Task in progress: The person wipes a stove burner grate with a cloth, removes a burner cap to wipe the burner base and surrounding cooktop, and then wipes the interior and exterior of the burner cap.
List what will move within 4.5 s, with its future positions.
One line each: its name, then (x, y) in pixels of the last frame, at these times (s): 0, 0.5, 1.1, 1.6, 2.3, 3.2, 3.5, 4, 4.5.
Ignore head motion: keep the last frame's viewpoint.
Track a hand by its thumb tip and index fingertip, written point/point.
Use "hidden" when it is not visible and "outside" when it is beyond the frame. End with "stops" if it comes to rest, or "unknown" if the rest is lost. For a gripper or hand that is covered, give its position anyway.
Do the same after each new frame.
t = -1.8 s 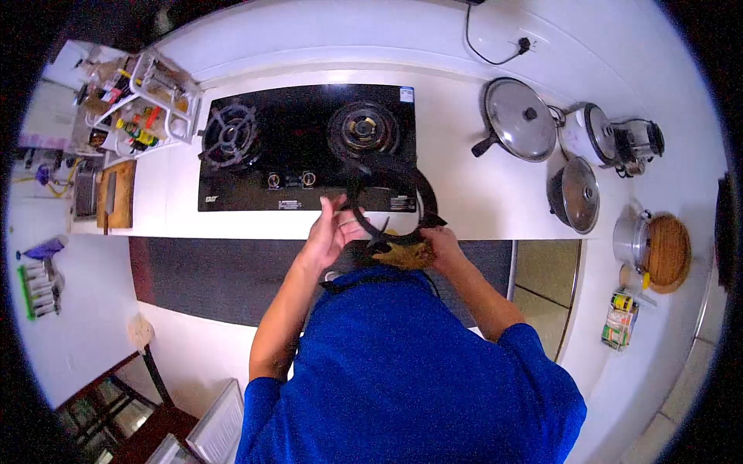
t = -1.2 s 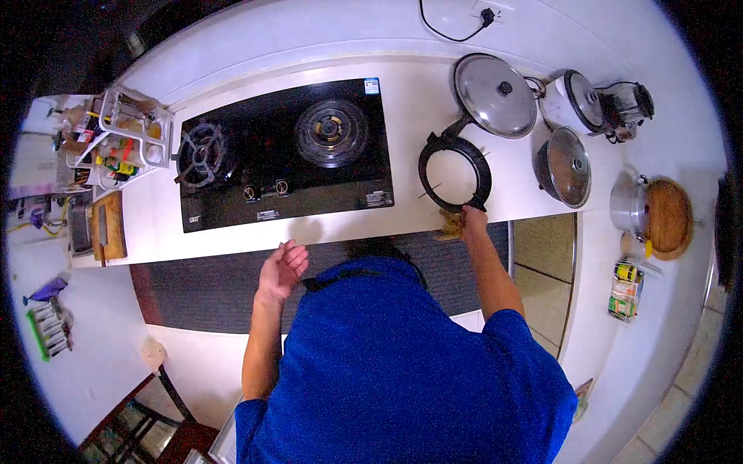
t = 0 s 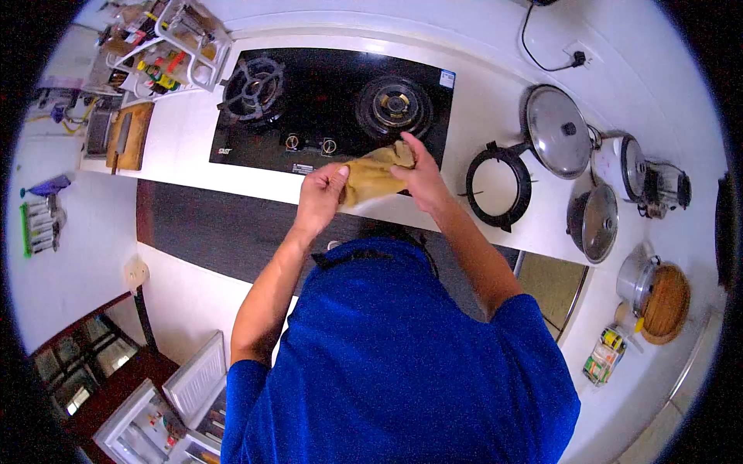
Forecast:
yellow cleaning cloth: (375, 175) (363, 190) (442, 179) (457, 194) (447, 167) (444, 179) (447, 177) (417, 165) (429, 164)
round brass burner cap: (395, 104) (395, 104) (395, 104) (395, 104) (395, 104) (397, 104) (385, 85) (320, 164) (279, 216)
left hand: (346, 170)/(353, 174) (348, 174)/(343, 166) (382, 119)/(372, 117) (383, 114)/(371, 112) (409, 114)/(381, 77) (401, 125)/(411, 85) (397, 106)/(390, 56) (270, 156)/(331, 137) (231, 217)/(285, 194)
right hand: (391, 167)/(398, 137) (383, 204)/(379, 173) (451, 179)/(442, 165) (475, 189)/(466, 178) (461, 162)/(454, 150) (459, 174)/(451, 164) (460, 172)/(453, 161) (435, 145)/(422, 142) (462, 137)/(454, 128)

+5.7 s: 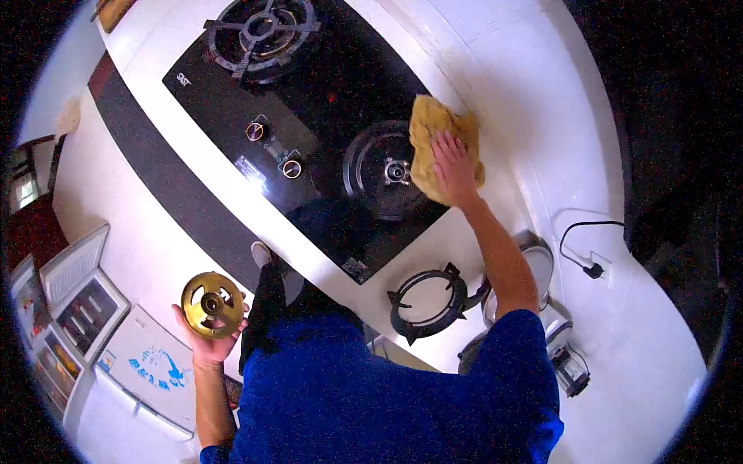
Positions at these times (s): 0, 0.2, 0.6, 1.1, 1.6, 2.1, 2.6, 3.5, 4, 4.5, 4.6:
yellow cleaning cloth: (442, 147) (426, 121) (459, 173) (394, 62) (386, 44) (426, 87) (440, 108) (519, 135) outside (507, 65) outside
round brass burner cap: (212, 305) (210, 307) (223, 281) (214, 294) (221, 298) (226, 283) (216, 284) (226, 251) (176, 199) (198, 187) (194, 193)
left hand: (173, 304)/(222, 285) (170, 307)/(221, 288) (181, 273)/(237, 261) (174, 292)/(225, 274) (178, 298)/(228, 277) (182, 278)/(233, 260) (174, 281)/(226, 265) (181, 239)/(242, 233) (139, 182)/(188, 174) (161, 164)/(214, 165) (158, 175)/(207, 167)
right hand: (437, 159)/(433, 136) (417, 129)/(408, 106) (452, 182)/(449, 161) (378, 64)/(381, 44) (373, 43)/(373, 24) (416, 85)/(420, 66) (429, 107)/(438, 88) (536, 142)/(529, 118) outside (492, 66)/(493, 56) outside

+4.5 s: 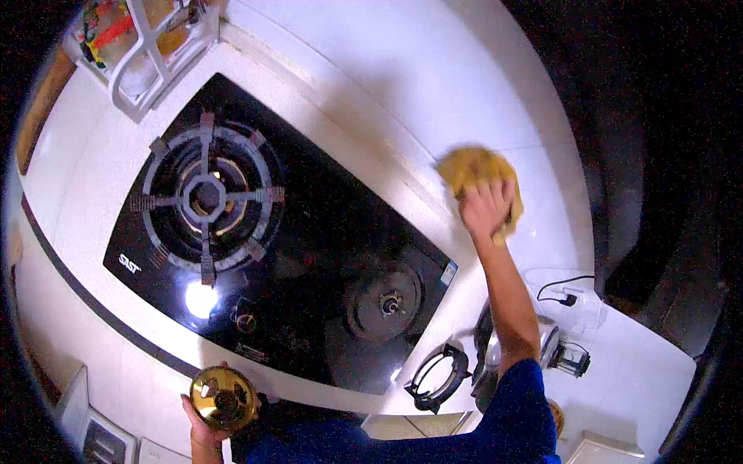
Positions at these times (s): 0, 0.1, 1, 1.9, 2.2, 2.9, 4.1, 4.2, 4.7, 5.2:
yellow cleaning cloth: (481, 182) (427, 83) outside outside (480, 90) (452, 74) (477, 228) (494, 247) (371, 131) (475, 266)
round brass burner cap: (223, 398) (219, 400) (180, 396) (173, 383) (216, 386) (235, 396) (286, 411) (286, 415) (246, 423) (296, 404)
left hand: (174, 391)/(221, 366) (173, 397)/(214, 367) (138, 396)/(178, 362) (137, 399)/(171, 364) (193, 397)/(220, 364) (226, 422)/(245, 370) (243, 411)/(279, 379) (245, 414)/(277, 381) (207, 429)/(236, 393) (263, 401)/(297, 374)
right hand: (466, 186)/(466, 175) (399, 94)/(400, 84) outside outside (464, 103)/(465, 95) (440, 95)/(435, 77) (474, 241)/(472, 234) (488, 260)/(487, 253) (349, 144)/(341, 129) (474, 275)/(474, 262)

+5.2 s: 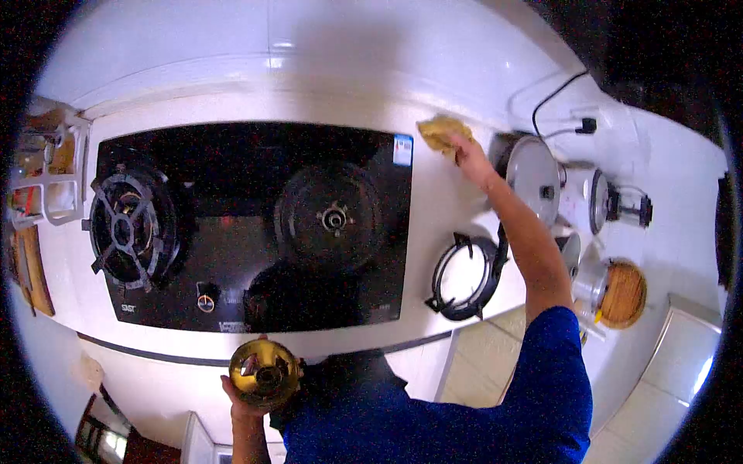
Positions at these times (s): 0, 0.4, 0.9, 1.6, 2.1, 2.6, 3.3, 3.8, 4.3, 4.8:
yellow cleaning cloth: (445, 135) (430, 194) (441, 235) (416, 302) (354, 177) (362, 180) (314, 193) (361, 257) (265, 195) (273, 259)
round brass burner cap: (264, 372) (237, 406) (234, 436) (316, 452) outside outside outside stops
left hand: (216, 376)/(264, 340) (188, 406)/(238, 365) (186, 443)/(228, 391) outside/(303, 416) outside/(285, 459) outside/(276, 463) outside/(297, 458) outside/(306, 463) outside/(302, 463) outside
right hand: (449, 145)/(442, 130) (413, 206)/(416, 182) (440, 250)/(446, 229) (422, 300)/(414, 281) (355, 200)/(348, 176) (361, 206)/(355, 183) (342, 204)/(312, 205) (377, 253)/(371, 248) (267, 215)/(259, 200) (283, 271)/(267, 252)

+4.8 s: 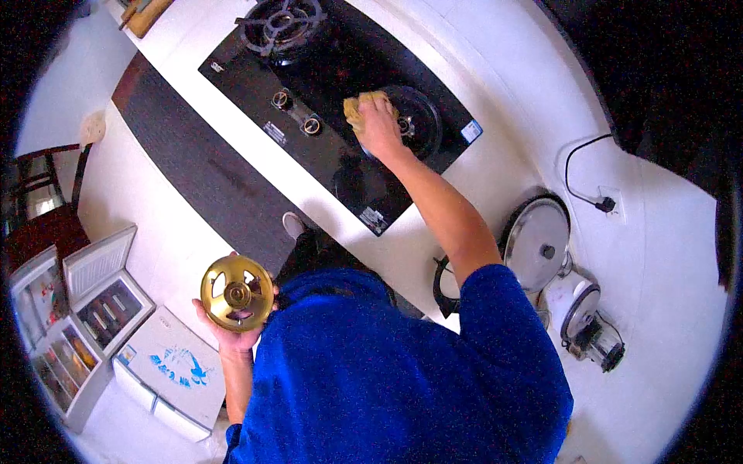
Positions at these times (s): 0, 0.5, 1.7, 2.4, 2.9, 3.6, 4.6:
yellow cleaning cloth: (365, 110) (384, 131) (427, 149) (387, 66) (333, 190) (307, 133) (283, 223)
round brass burner cap: (237, 293) (242, 304) (236, 316) (232, 325) (227, 312) stops
left hand: (190, 299)/(235, 260) (195, 308)/(239, 266) (192, 323)/(233, 283) (192, 332)/(225, 294) (187, 324)/(222, 282) (193, 325)/(222, 283) (193, 311)/(234, 287)
right hand: (363, 122)/(365, 103) (380, 158)/(379, 137) (413, 164)/(422, 148) (367, 72)/(370, 53) (337, 185)/(329, 178) (306, 121)/(298, 121) (294, 235)/(285, 226)

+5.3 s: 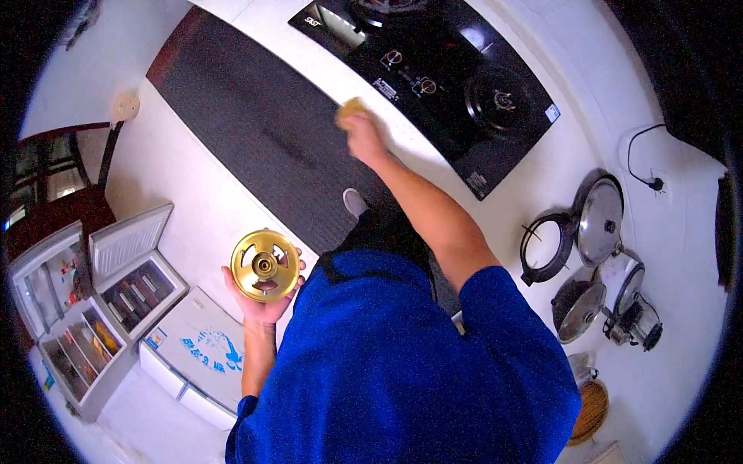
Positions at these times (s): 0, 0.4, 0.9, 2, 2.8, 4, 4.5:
yellow cleaning cloth: (349, 114) (397, 167) (466, 168) (464, 157) (506, 140) (497, 138) (493, 139)
round brass burner cap: (265, 266) (273, 252) (276, 265) (271, 268) (270, 255) stops
left hand: (223, 265)/(273, 239) (224, 251)/(284, 221) (206, 267)/(295, 218) (204, 277)/(286, 228) (211, 264)/(283, 220) stops
right hand: (349, 130)/(343, 119) (417, 137)/(401, 131) (487, 152)/(481, 152) (492, 144)/(490, 143) (554, 121)/(547, 112) (526, 101)/(530, 102) (518, 97)/(521, 97)

